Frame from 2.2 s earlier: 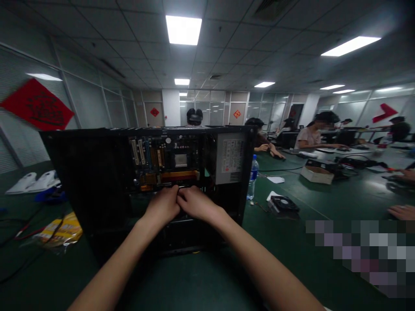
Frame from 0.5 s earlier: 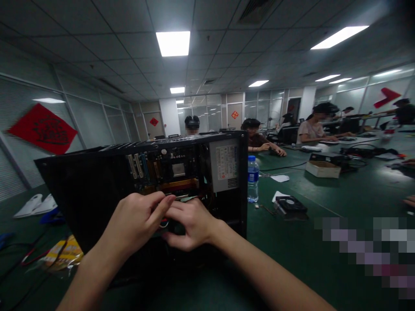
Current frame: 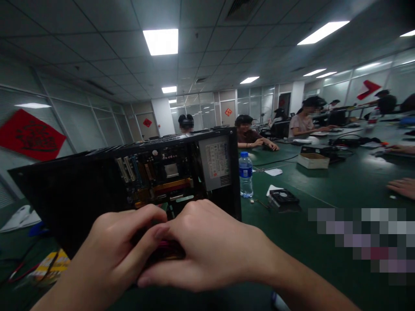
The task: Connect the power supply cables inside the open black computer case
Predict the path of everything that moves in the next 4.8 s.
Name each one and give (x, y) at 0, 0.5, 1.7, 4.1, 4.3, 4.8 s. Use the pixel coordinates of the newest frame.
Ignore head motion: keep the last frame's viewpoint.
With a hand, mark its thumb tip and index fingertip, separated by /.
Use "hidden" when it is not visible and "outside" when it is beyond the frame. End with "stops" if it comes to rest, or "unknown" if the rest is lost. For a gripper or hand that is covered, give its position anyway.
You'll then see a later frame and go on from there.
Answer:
multicolored power cable bundle with black connector: (166, 251) (136, 195) (155, 194) (158, 203) (159, 205) (171, 221)
left hand: (164, 230)/(166, 236) (121, 201)/(130, 199) unknown
right hand: (140, 284)/(173, 265) (150, 227)/(156, 232) (153, 213)/(159, 243) (151, 205)/(149, 243) (168, 189)/(172, 215) (176, 200)/(165, 192)

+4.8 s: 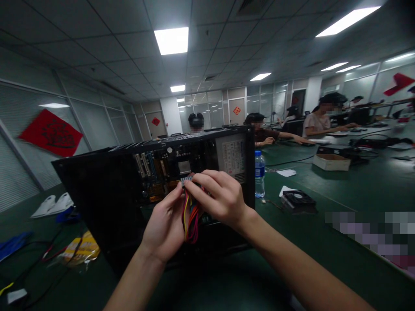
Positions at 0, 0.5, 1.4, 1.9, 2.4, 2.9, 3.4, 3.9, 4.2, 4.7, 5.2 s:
left hand: (183, 185)/(190, 183) (185, 192)/(187, 198) (185, 218)/(180, 223) (183, 209)/(180, 219) (180, 205)/(180, 216) (180, 205)/(179, 217) (180, 206)/(180, 216) (182, 203)/(179, 216) (182, 204)/(180, 215) (188, 209)/(181, 215) (189, 212)/(183, 220)
right hand: (194, 193)/(183, 186) (188, 195)/(186, 193) (188, 200)/(188, 199) (187, 201)/(188, 199) (190, 200)/(190, 199) (190, 198)/(189, 198) (191, 198)/(189, 197) (190, 198)/(190, 197) (191, 197)/(190, 195) (192, 197)/(189, 194) (194, 212)/(191, 213)

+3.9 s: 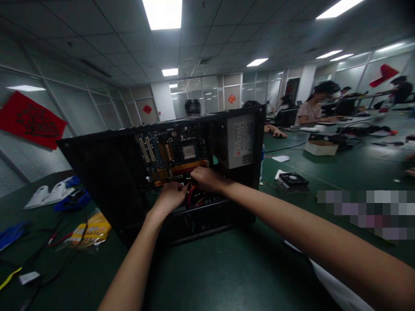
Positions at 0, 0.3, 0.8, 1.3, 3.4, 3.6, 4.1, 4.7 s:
multicolored power cable bundle with black connector: (191, 193) (190, 192) (190, 189) (192, 193) (220, 200) (218, 184) (222, 182) (209, 187)
left hand: (187, 186)/(185, 198) (187, 187)/(185, 197) (194, 191)/(186, 197) (194, 194)/(189, 202) (213, 187)/(211, 162) (199, 172)/(197, 146) (195, 171)/(196, 164) (192, 172)/(196, 167)
right hand: (194, 182)/(193, 180) (194, 180)/(193, 179) (196, 180)/(193, 178) (200, 193)/(197, 195) (203, 185)/(196, 185) (213, 165)/(208, 166) (218, 160)/(207, 161) (210, 169)/(205, 170)

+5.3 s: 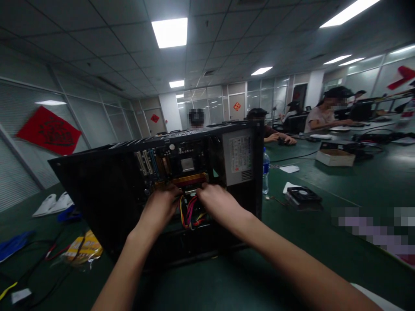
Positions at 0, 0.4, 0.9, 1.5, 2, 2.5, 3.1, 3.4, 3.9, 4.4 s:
multicolored power cable bundle with black connector: (190, 210) (189, 209) (190, 209) (188, 209) (187, 207) (188, 208) (189, 203) (189, 203) (189, 202) (189, 200)
left hand: (179, 199)/(185, 197) (184, 197)/(187, 195) (186, 197)/(188, 196) (185, 197)/(183, 198) (184, 197)/(180, 198) (186, 200)/(186, 208) (192, 207)/(185, 211) (190, 206)/(184, 214) stops
right hand: (205, 195)/(201, 198) (205, 197)/(202, 201) (205, 198)/(201, 201) (203, 199)/(198, 200) (193, 195)/(192, 196) (194, 197)/(194, 196) (195, 195)/(195, 191) (197, 200)/(197, 199) (191, 206)/(196, 209) (190, 205)/(196, 208)

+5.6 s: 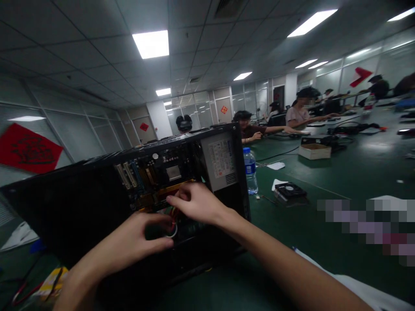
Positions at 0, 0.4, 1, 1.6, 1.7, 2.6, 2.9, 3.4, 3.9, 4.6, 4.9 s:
multicolored power cable bundle with black connector: (174, 216) (157, 222) (152, 212) (176, 226) (175, 224) (172, 221) (170, 221) (175, 223) (181, 218) stops
left hand: (171, 239)/(175, 227) (157, 225)/(161, 223) (146, 208)/(152, 191) (173, 208)/(167, 185) (171, 208)/(164, 186) (166, 207)/(170, 198) (165, 207)/(171, 200) (171, 211)/(179, 207) (171, 211)/(176, 209) (178, 210)/(179, 210) (177, 208)/(178, 207)
right hand: (166, 201)/(181, 207) (159, 212)/(166, 210) (162, 219)/(167, 225) (181, 204)/(174, 204) (182, 200)/(176, 199) (179, 202)/(177, 204) (178, 203)/(179, 206) (181, 205)/(181, 207) (194, 204)/(193, 208) (193, 207)/(189, 209) (191, 208)/(188, 208)

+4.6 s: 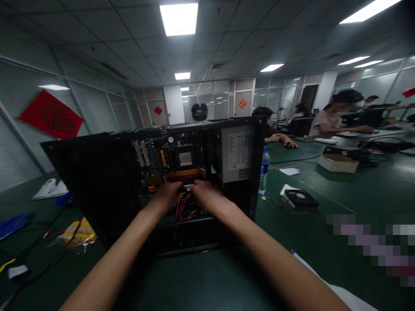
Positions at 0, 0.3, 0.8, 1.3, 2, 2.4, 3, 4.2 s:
left hand: (183, 193)/(184, 193) (182, 192)/(184, 190) (181, 191)/(184, 190) (181, 191)/(184, 190) (184, 190)/(185, 189) (183, 188)/(185, 186) (181, 190)/(185, 188) (180, 195)/(181, 202)
right hand: (198, 193)/(193, 194) (197, 193)/(193, 194) (197, 194)/(191, 194) (197, 194)/(190, 193) (194, 187)/(190, 188) (189, 184)/(187, 185) (189, 186)/(188, 186) (189, 189)/(189, 188)

